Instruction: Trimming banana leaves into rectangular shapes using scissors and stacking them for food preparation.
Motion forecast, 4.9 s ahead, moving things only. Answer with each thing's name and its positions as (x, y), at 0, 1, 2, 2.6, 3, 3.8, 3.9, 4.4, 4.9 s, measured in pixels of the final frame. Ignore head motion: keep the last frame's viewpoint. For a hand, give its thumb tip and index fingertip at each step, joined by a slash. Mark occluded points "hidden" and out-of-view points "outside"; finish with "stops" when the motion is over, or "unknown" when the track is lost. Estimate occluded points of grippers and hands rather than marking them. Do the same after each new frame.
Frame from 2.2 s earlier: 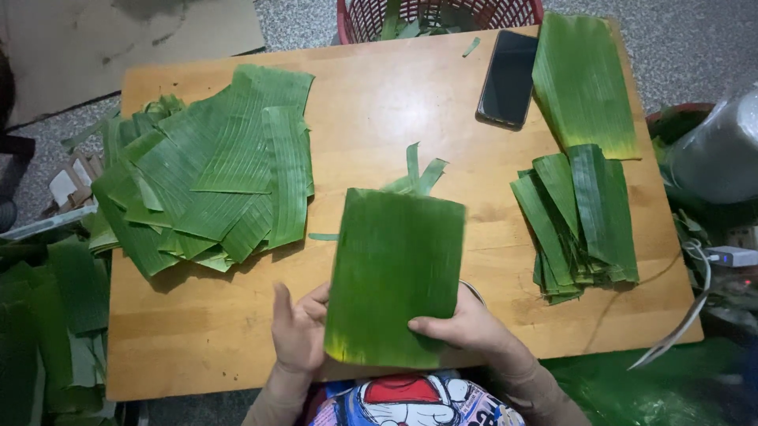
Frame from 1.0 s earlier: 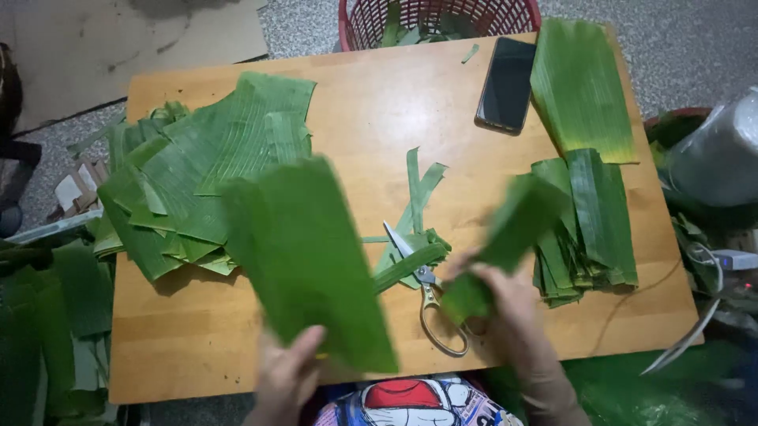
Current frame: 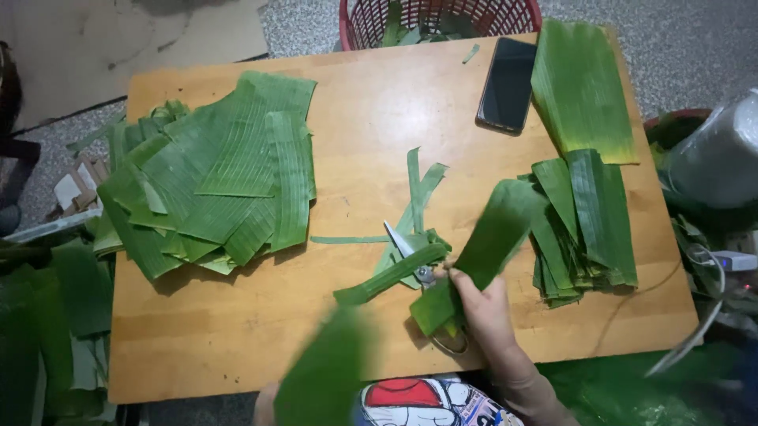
bundle of banana leaf strips: (483, 251) (535, 236) (523, 228) (428, 255) (421, 272) (620, 244) (601, 238) (542, 221) (450, 231)
banana leaf piece with yellow corner: (326, 367) (327, 329) (372, 264) stops
narrow banana leaf piece: (289, 180) (289, 180) (299, 166) (385, 268) (392, 269) hidden hidden hidden hidden
ribbed rectangular banana leaf sheet: (248, 135) (248, 135) (248, 135) (248, 135) (248, 135) (248, 135) (248, 135) (255, 130) (379, 237)
left hand: (351, 366)/(363, 345) (335, 348)/(338, 338) (306, 212)/(278, 194) (383, 295)/(386, 296) (382, 313)/(380, 317) (299, 320)/(293, 321) (308, 283)/(296, 283) (261, 167)/(216, 143) (365, 288)/(356, 289)
right hand: (449, 272)/(444, 271) (465, 276)/(463, 259) (467, 259)/(465, 249) (402, 313)/(402, 291) (434, 296)/(413, 290) (533, 249)/(536, 237) (507, 245)/(513, 238) (486, 246)/(485, 241) (454, 259)/(427, 262)

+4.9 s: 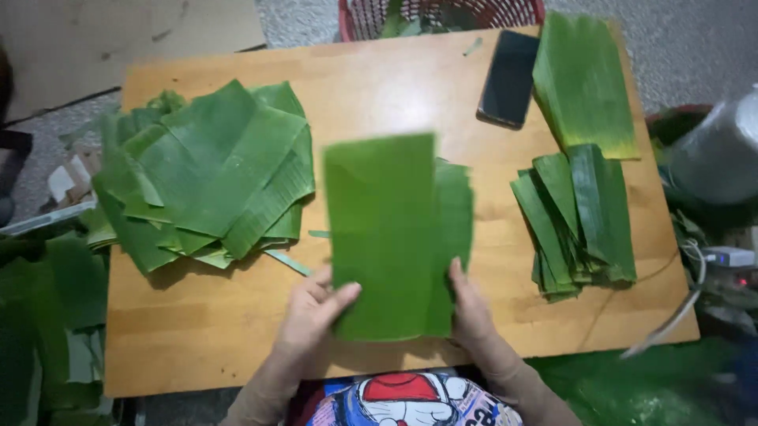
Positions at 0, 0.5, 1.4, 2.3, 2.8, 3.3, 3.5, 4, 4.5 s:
bundle of banana leaf strips: (455, 231) (456, 240) (458, 260) (568, 220) (557, 214) (524, 230) (439, 238) (443, 243) (430, 262)
ribbed rectangular banana leaf sheet: (385, 237) (417, 260) (380, 316) (286, 352) (322, 287) stops
long banana leaf strip: (251, 168) (251, 168) (251, 168) (251, 168) (258, 164) (278, 195) (383, 263) (394, 265) (413, 274)
left hand: (370, 288)/(360, 288) (374, 303)/(386, 299) (354, 322)/(359, 321) (338, 375)/(333, 372) (247, 205)/(218, 174) (297, 250)/(296, 255) (368, 301)/(367, 306) (384, 306)/(376, 316) (396, 318)/(388, 326)
right hand: (458, 260)/(431, 261) (425, 305)/(432, 296) (453, 281)/(434, 279) (482, 268)/(479, 260) (487, 250)/(483, 241) (483, 257)/(463, 254) (443, 279)/(429, 297) (425, 299)/(415, 288) (410, 316)/(411, 312)

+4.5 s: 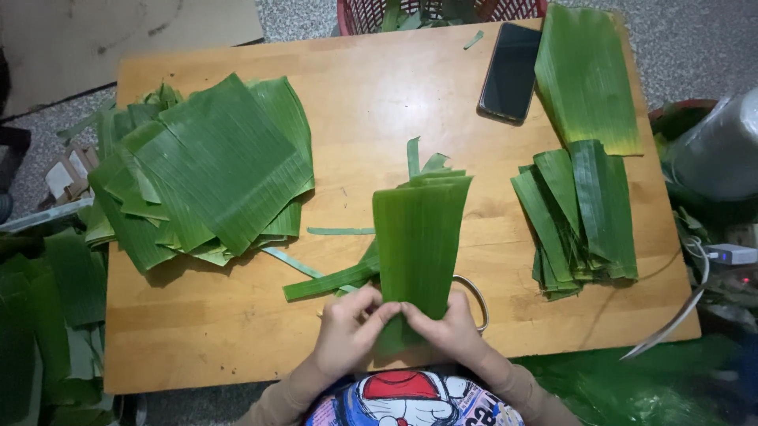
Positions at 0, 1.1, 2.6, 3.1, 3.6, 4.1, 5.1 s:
metal scissors with gold handles: (471, 296) (471, 296) (447, 333) (453, 333) (489, 263) (486, 251) (486, 251)
bundle of banana leaf strips: (426, 254) (377, 292) (359, 328) (334, 343) (389, 321) (578, 206) (576, 199)
bunch of banana leaf scraps: (397, 236) (397, 236) (397, 236) (397, 236) (397, 236) (394, 248) (426, 57)
left hand: (393, 311)/(385, 319) (388, 270)/(408, 275) (378, 304)/(389, 325) (358, 299)/(366, 313) (363, 287)/(397, 292) (388, 298)/(373, 253) (447, 95)/(422, 59)
right hand: (408, 308)/(408, 305) (394, 344)/(390, 325) (456, 372)/(470, 369) (465, 369)/(475, 364) (458, 335)/(465, 284) (567, 242)/(601, 218) (434, 216)/(435, 194)

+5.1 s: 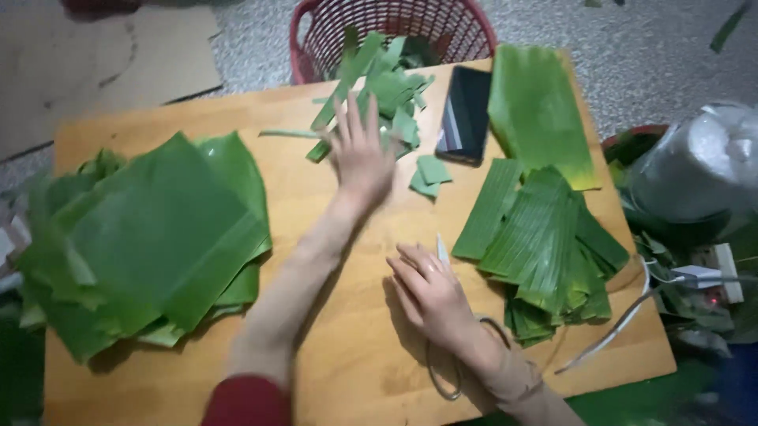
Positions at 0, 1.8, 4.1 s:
dark square banana leaf sheet: (160, 231) (155, 224) (347, 310)
bunch of banana leaf scraps: (377, 97) (356, 84) hidden
left hand: (401, 137)/(372, 99) (248, 234)/(172, 231) outside/(302, 372)
right hand: (391, 283)/(390, 259) (393, 301)/(385, 288) (387, 342)/(383, 345)

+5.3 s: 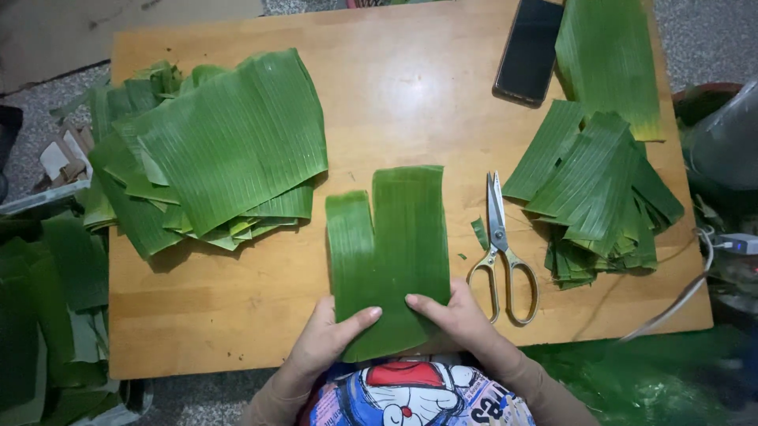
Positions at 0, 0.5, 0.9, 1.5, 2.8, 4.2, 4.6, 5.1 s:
dark square banana leaf sheet: (388, 266) (378, 275) (331, 279) (314, 275) hidden hidden hidden hidden
wide banana leaf sheet: (235, 142) (235, 142) (235, 142) (235, 142) (235, 142) (365, 247) (367, 231) (267, 268)
small bundle of banana leaf strips: hidden (437, 255) (459, 255) (609, 271) (631, 264) (454, 249) (448, 255) (514, 208)
thin banana leaf sliver: hidden hidden hidden hidden (300, 255) (389, 167) stops
left hand: (371, 317)/(364, 300) (361, 318)/(362, 314) (366, 319)/(367, 287) (337, 284)/(346, 280) (334, 256)/(334, 261) (344, 315)/(312, 290) (350, 312)/(387, 291) (242, 319)/(235, 292)
right hand: (413, 302)/(411, 299) (432, 288)/(425, 280) (450, 280)/(433, 278) (513, 289)/(504, 260) (534, 268)/(582, 245) (417, 269)/(416, 267) (420, 279)/(415, 277) (472, 252)/(463, 241)

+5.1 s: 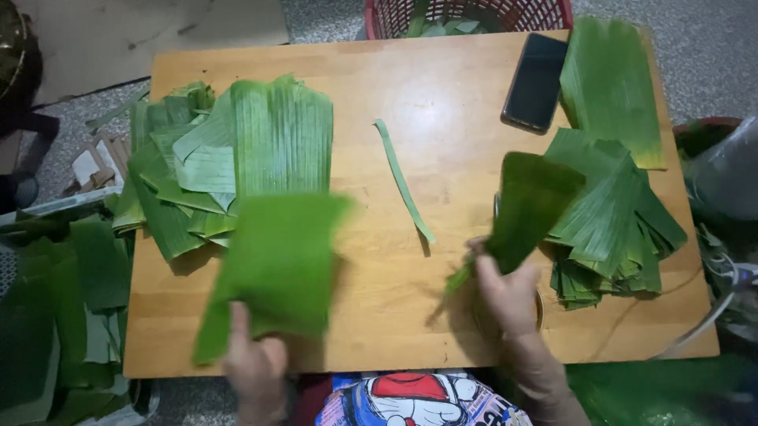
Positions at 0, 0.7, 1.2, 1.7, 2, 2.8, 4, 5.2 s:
wide banana leaf sheet: (278, 270) (397, 255) (336, 282) (398, 269) (400, 267) (402, 271) (401, 272) (398, 275)
small bundle of banana leaf strips: (521, 215) (474, 239) (554, 222) (455, 190) (463, 194) (461, 212) (437, 203) (454, 213)
left hand: (254, 315)/(249, 288) (354, 323)/(362, 297) (310, 334)/(305, 310) (353, 327)/(361, 302) (371, 314)/(375, 297) (383, 325)/(383, 311) (369, 320)/(379, 304) (374, 322)/(383, 310)
right hand: (479, 258)/(471, 247) (418, 292)/(413, 283) (492, 257)/(490, 249) (423, 294)/(419, 289) (418, 295)/(420, 279) (419, 295)/(415, 286) (420, 297)/(414, 285) (418, 297)/(420, 293)

